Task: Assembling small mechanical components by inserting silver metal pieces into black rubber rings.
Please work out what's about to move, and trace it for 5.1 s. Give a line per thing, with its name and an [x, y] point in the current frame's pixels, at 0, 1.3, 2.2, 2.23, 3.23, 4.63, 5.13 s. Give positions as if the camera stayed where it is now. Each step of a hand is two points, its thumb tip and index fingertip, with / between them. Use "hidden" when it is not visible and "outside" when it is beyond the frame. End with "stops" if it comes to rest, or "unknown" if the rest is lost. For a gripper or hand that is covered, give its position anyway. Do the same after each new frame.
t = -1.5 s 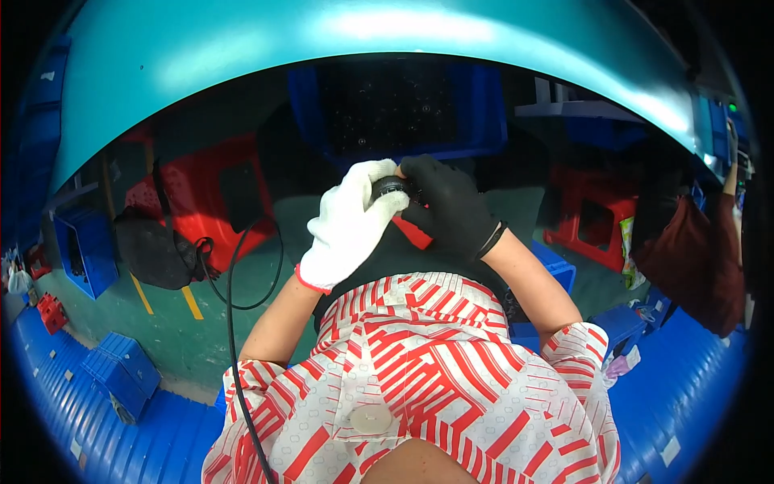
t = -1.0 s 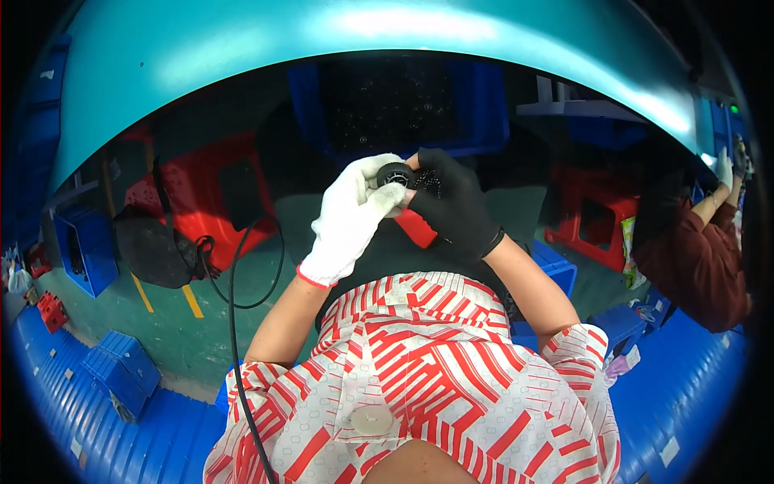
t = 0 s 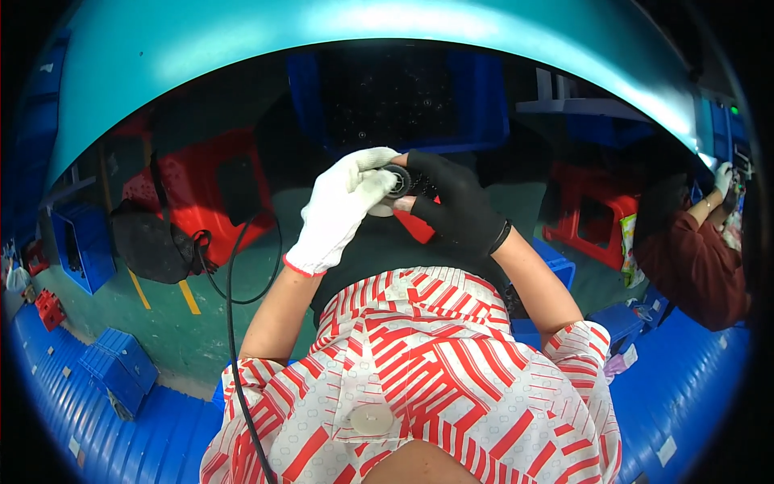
left hand: [393, 178]/[393, 157] [400, 181]/[396, 153] [394, 181]/[390, 156] [395, 181]/[391, 156] [382, 177]/[386, 152] [375, 176]/[386, 156] [370, 177]/[385, 158]

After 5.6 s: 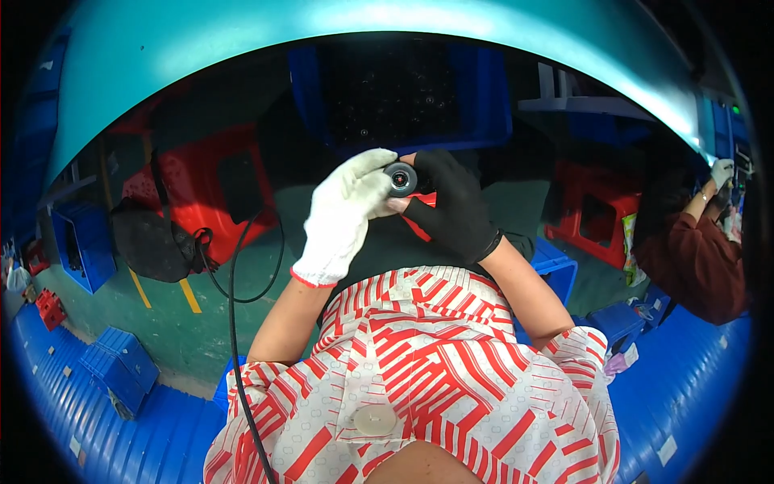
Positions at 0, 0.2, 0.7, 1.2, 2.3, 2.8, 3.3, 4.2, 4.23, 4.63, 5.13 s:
black rubber ring with silver hub: [400, 179] [393, 183] [392, 181] [397, 187] [398, 178] [398, 185] [412, 163] hidden hidden hidden hidden
left hand: [388, 179]/[390, 157] [397, 186]/[388, 155] [400, 191]/[385, 151] [401, 189]/[395, 155] [385, 174]/[391, 151] [374, 170]/[407, 155] [378, 169]/[398, 151] [377, 152]/[386, 147] [375, 152]/[384, 147] [380, 154]/[391, 146] [400, 165]/[404, 137]
right hand: [400, 206]/[404, 163] [399, 205]/[406, 165] [411, 185]/[407, 175] [411, 182]/[402, 174] [403, 200]/[405, 161] [403, 209]/[406, 168] [413, 188]/[423, 141] unknown

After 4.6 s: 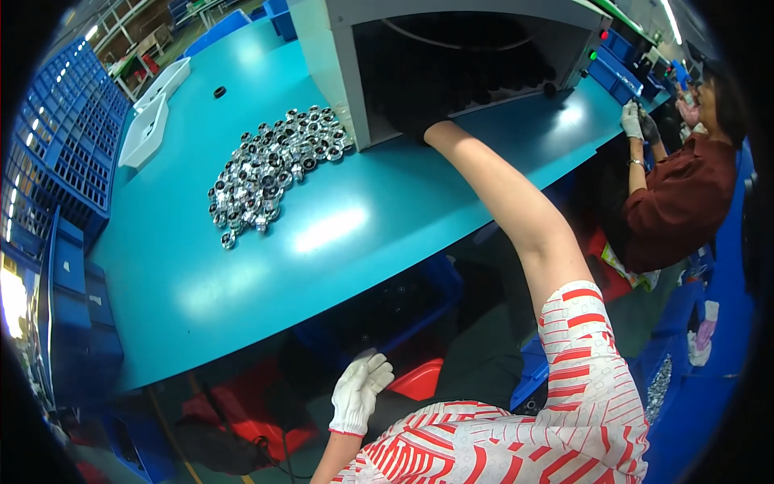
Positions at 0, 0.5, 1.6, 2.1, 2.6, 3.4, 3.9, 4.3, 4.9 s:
black rubber ring: hidden [410, 272] [372, 372] [368, 377] [371, 374] [342, 374] [340, 372] [351, 376] [366, 375]
silver metal hub: hidden hidden hidden hidden hidden [278, 214] [318, 219] [323, 219] [369, 372]
left hand: [363, 363]/[372, 353] [365, 370]/[368, 350] [375, 380]/[368, 354] [360, 387]/[364, 354] [371, 381]/[363, 353] [334, 377]/[335, 360] [328, 377]/[331, 357] [339, 380]/[340, 362] [360, 381]/[357, 363]
right hand: [383, 87]/[390, 66] [425, 281]/[408, 243] [388, 383]/[371, 364] [386, 385]/[374, 360] [383, 381]/[373, 363] [293, 205]/[276, 206] [317, 220]/[312, 204] [326, 222]/[320, 203] [379, 380]/[369, 364]

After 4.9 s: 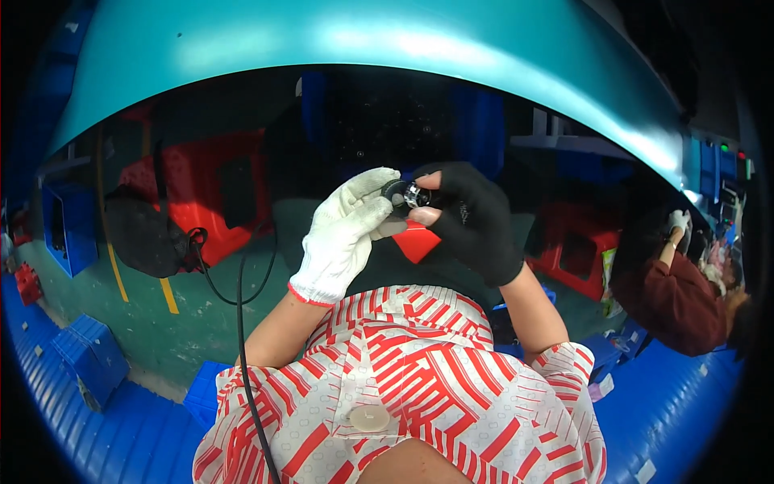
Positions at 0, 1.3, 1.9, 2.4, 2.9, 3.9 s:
silver metal hub: [416, 196] [402, 213] [398, 213] [397, 207] stops
left hand: [386, 201]/[391, 174] [407, 222]/[400, 183] [407, 224]/[398, 190] [400, 211]/[393, 189] [400, 211]/[393, 193] [393, 207]/[394, 180]
right hand: [423, 213]/[426, 186] [413, 230]/[412, 210] [415, 225]/[405, 195] [405, 220]/[405, 190] [407, 218]/[403, 196] [416, 217]/[417, 187]

